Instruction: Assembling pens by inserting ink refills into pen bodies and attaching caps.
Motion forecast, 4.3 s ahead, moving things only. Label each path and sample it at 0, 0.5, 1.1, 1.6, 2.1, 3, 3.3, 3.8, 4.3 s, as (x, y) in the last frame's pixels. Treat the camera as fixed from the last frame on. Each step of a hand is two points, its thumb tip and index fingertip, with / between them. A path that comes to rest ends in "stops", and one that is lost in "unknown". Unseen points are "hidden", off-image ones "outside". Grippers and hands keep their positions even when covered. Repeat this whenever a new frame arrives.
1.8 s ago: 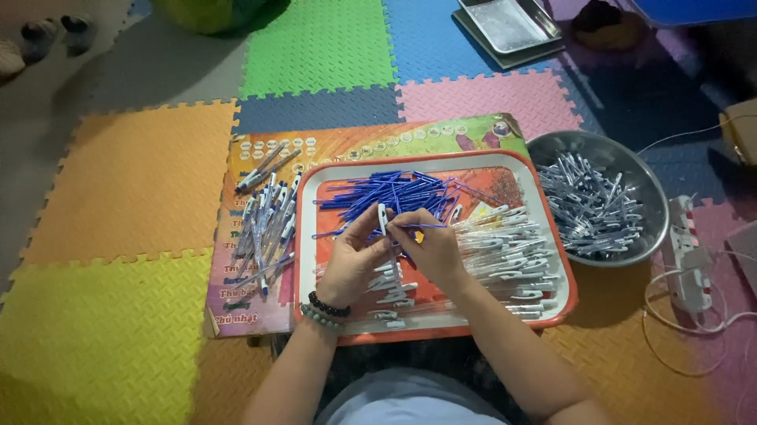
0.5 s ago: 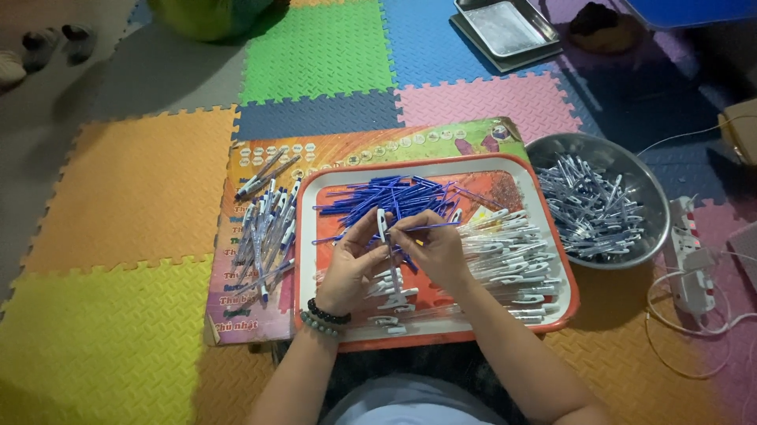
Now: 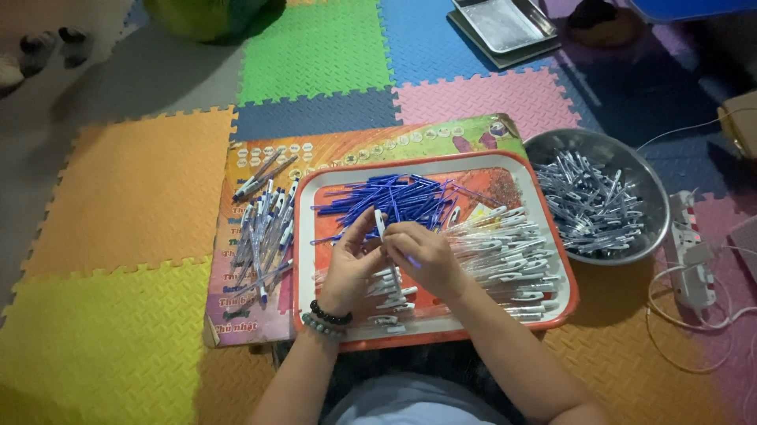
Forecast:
thin blue ink refill: (408, 257) (426, 218) (458, 196) (465, 194) (450, 196) (472, 193) (477, 188) (436, 202) (436, 200)
clear pen with white clip: (384, 240) (398, 256) (398, 266) (397, 272) (388, 266) (395, 263) (389, 265) (380, 261) (378, 250)
left hand: (390, 246)/(374, 208) (397, 268)/(393, 223) (394, 277)/(400, 234) (395, 279)/(411, 237) (388, 269)/(395, 223) (399, 266)/(398, 229) (389, 247)/(388, 233) (383, 236)/(374, 230) (385, 238)/(374, 228)
right hand: (383, 244)/(385, 242) (411, 218)/(406, 220) (431, 198)/(423, 203) (436, 193)/(431, 198) (416, 203)/(418, 194) (452, 184)/(454, 187) (452, 182)/(454, 185) (415, 202)/(421, 186) (411, 212)/(412, 211)

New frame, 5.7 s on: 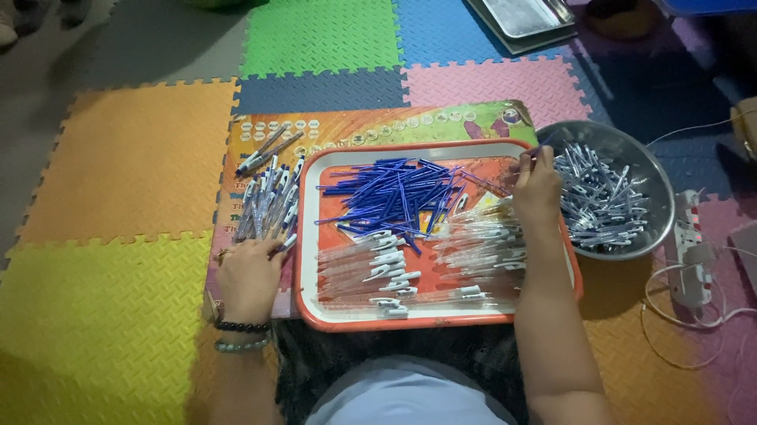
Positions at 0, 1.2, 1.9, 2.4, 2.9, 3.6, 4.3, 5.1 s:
thin blue ink refill: (533, 159) (438, 192) (433, 194) (426, 200) (432, 199) (430, 205) (451, 179) (480, 173)
clear pen with white clip: (282, 248) (397, 210) (395, 211) (395, 212) (394, 211) (397, 212) (404, 227) (401, 240)
left hand: (283, 254)/(281, 247) (399, 214)/(395, 189) (395, 213)/(392, 188) (396, 213)/(393, 189) (394, 213)/(394, 189) (399, 214)/(393, 188) (405, 230)/(405, 204) (402, 244)/(410, 208)
right hand: (528, 155)/(523, 157) (405, 201)/(411, 194) (405, 205)/(412, 196) (401, 206)/(408, 201) (403, 204)/(411, 200) (401, 204)/(409, 202) (433, 187)/(428, 185) (454, 171)/(448, 178)

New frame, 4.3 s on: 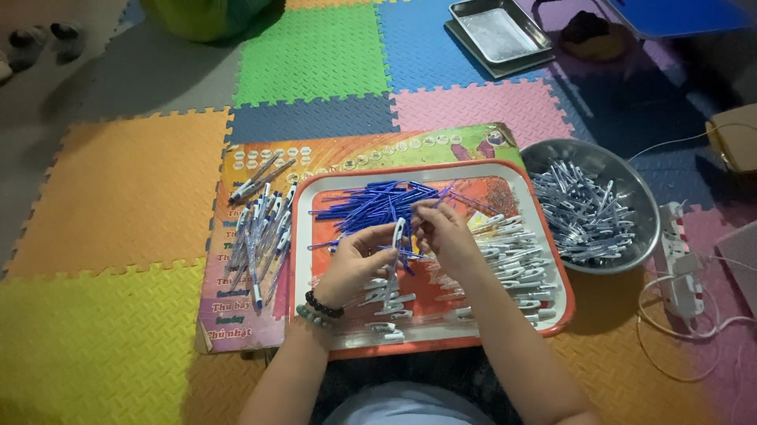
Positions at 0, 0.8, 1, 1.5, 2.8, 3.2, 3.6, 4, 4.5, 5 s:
thin blue ink refill: (440, 199) (468, 192) (454, 197) (441, 205) (535, 181) (534, 182) (543, 192) (462, 197) (425, 211) (411, 196)
clear pen with white clip: (395, 248) (393, 261) (389, 258) (393, 257) (373, 267) (368, 275) hidden hidden hidden hidden
left hand: (397, 251)/(396, 225) (394, 265)/(401, 229) (390, 261)/(396, 221) (392, 263)/(399, 222) (369, 290)/(385, 273) (369, 298)/(375, 280) (327, 277)/(324, 254) (251, 252)/(247, 245) (262, 264)/(241, 256) (262, 240)/(251, 232)
right hand: (423, 208)/(418, 205) (442, 191)/(437, 198) (427, 199)/(426, 206) (415, 214)/(413, 218) (504, 188)/(508, 188) (512, 182)/(511, 181) (516, 175)/(517, 180) (429, 216)/(436, 209) (404, 233)/(407, 218) (389, 225)/(391, 225)

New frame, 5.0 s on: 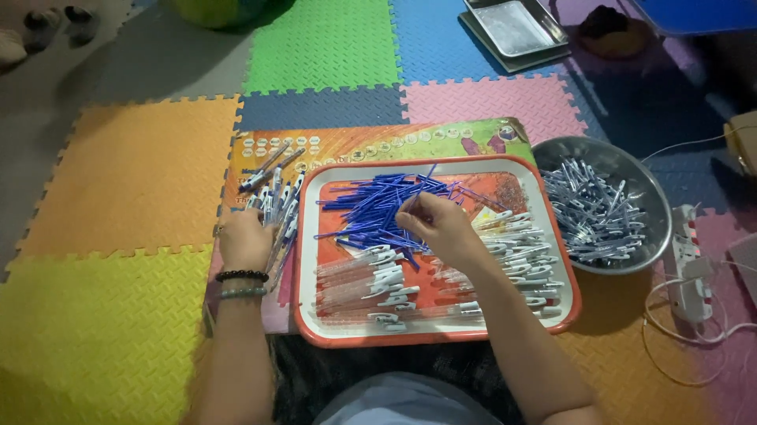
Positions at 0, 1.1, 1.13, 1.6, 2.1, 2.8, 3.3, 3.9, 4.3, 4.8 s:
thin blue ink refill: (422, 190) (434, 196) (434, 196) (432, 201) (431, 203) (436, 199) (451, 197) (482, 190) (453, 198) (442, 211)
clear pen with white clip: (252, 210) (399, 216) (399, 216) (398, 215) (399, 215) (400, 217) (407, 229) (406, 240) (392, 239) (383, 239)
left hand: (272, 228)/(261, 220) (398, 229)/(398, 194) (398, 229)/(398, 193) (397, 224)/(396, 193) (401, 225)/(396, 194) (403, 226)/(398, 195) (405, 240)/(410, 210) (400, 249)/(412, 219) (388, 233)/(399, 211) (388, 220)/(393, 212)
right hand: (400, 218)/(402, 218) (409, 202)/(413, 198) (409, 203)/(413, 199) (406, 211)/(411, 207) (404, 212)/(409, 209) (411, 205)/(414, 199) (419, 192)/(420, 196) (456, 174)/(450, 178) (419, 197)/(417, 199) (408, 210)/(402, 212)

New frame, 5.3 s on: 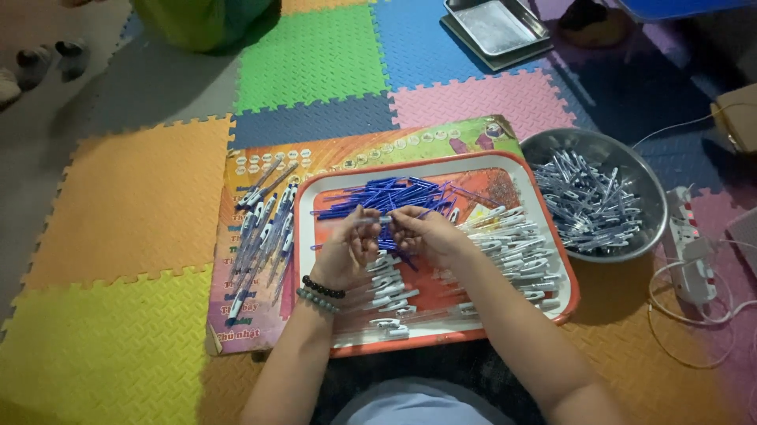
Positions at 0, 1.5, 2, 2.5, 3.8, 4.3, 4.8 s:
thin blue ink refill: (431, 208) (433, 186) (534, 179) (479, 191) (460, 168) (446, 193) (429, 201)
clear pen with white clip: (376, 221) (383, 250) (385, 240) (362, 257) hidden hidden hidden
clear pen with white clip: hidden hidden hidden hidden (258, 216) (375, 206) (390, 214)
left hand: (359, 206)/(373, 211) (388, 237)/(392, 219) (398, 242)/(400, 219) (372, 265)/(375, 252) (274, 232)/(268, 224) (385, 224)/(369, 184) (395, 239)/(384, 193)
right hand: (395, 212)/(393, 215) (412, 198)/(414, 201) (510, 162)/(508, 176) (449, 184)/(448, 177) (436, 188)/(447, 184) (414, 201)/(415, 198) (397, 210)/(401, 203)

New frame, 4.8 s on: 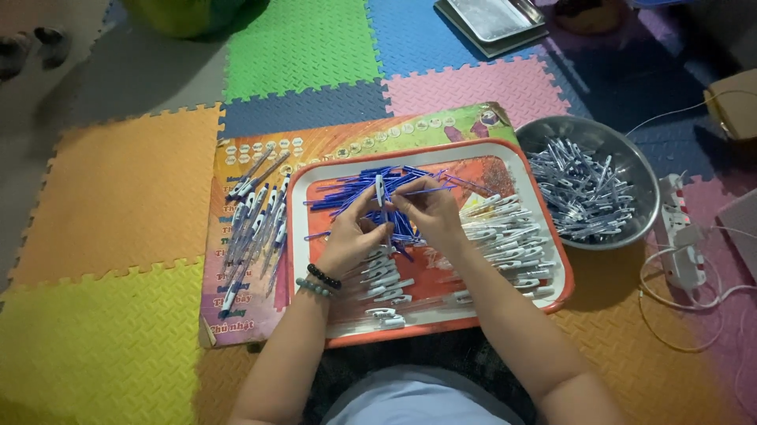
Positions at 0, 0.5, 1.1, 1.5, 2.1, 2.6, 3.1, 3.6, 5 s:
thin blue ink refill: (423, 190) (419, 196) (408, 209) (409, 205) (415, 201) (422, 195) (416, 199) (414, 202) (465, 179)
clear pen with white clip: (383, 204) (384, 205) (384, 208) (377, 211) (380, 211) (378, 206) (378, 208) (380, 209) (394, 237)
left hand: (389, 229)/(377, 182) (388, 231)/(375, 187) (392, 229)/(374, 187) (378, 210)/(375, 192) (381, 212)/(377, 192) (380, 206)/(377, 187) (380, 210)/(376, 186) (381, 211)/(376, 186) (395, 240)/(400, 218)
right hand: (391, 200)/(395, 193) (389, 203)/(393, 197) (386, 203)/(390, 201) (384, 209)/(386, 205) (385, 204)/(390, 201) (387, 199)/(393, 194) (380, 203)/(387, 199) (383, 203)/(388, 199) (432, 164)/(428, 169)

